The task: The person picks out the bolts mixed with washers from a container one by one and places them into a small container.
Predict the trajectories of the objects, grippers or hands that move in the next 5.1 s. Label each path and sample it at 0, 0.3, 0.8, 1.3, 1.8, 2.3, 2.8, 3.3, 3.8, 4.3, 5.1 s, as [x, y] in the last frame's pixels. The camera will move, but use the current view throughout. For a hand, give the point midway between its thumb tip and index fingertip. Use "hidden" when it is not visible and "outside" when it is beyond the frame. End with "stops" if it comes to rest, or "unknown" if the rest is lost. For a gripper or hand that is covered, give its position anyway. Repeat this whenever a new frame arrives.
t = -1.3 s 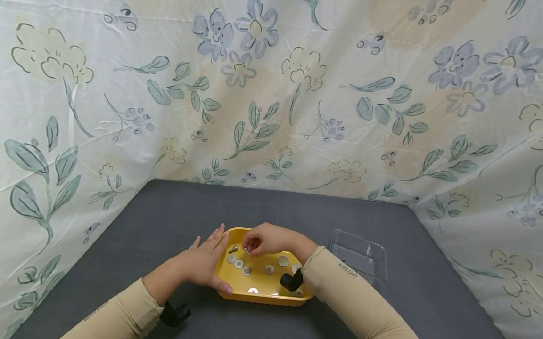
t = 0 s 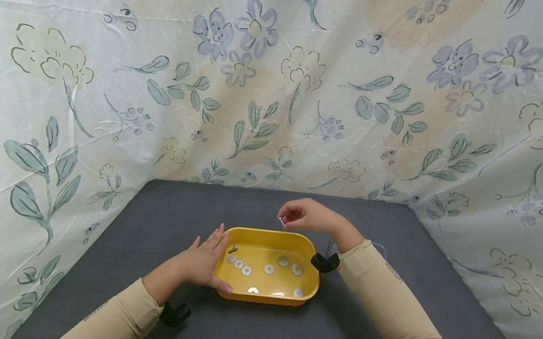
small silver bolt: [282, 222] [294, 218] [313, 215] [338, 221] [346, 230] hidden hidden hidden hidden hidden hidden
right hand: [283, 225] [295, 221] [315, 218] [339, 225] [348, 233] [350, 235] [345, 231] [326, 224] [298, 224] [273, 227] [246, 239]

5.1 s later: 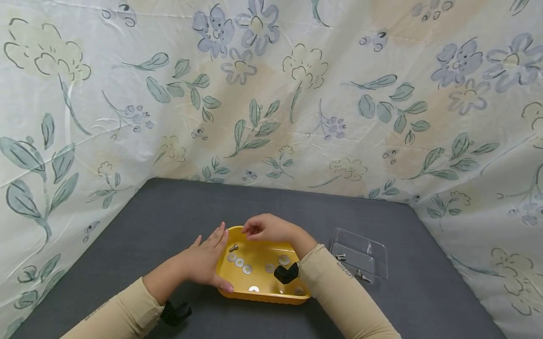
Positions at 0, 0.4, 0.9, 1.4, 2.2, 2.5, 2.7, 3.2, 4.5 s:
small silver bolt: [233, 249] [233, 249] [233, 249] [236, 252] [235, 255] [236, 256] [237, 254] [240, 248] [278, 224]
right hand: [246, 239] [238, 247] [238, 251] [240, 256] [237, 259] [239, 260] [240, 259] [241, 251] [281, 227]

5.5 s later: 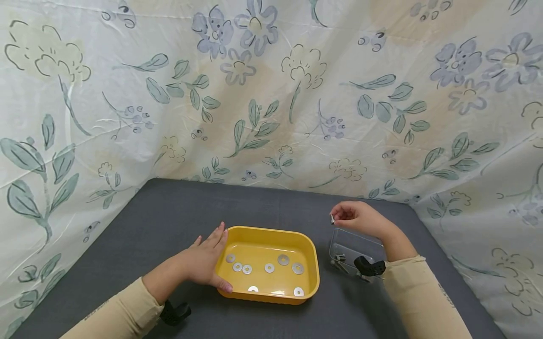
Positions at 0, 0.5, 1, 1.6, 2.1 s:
small silver bolt: [333, 219] [347, 233] [353, 243] [340, 252] [340, 252]
right hand: [335, 223] [351, 236] [356, 244] [355, 245] [353, 241]

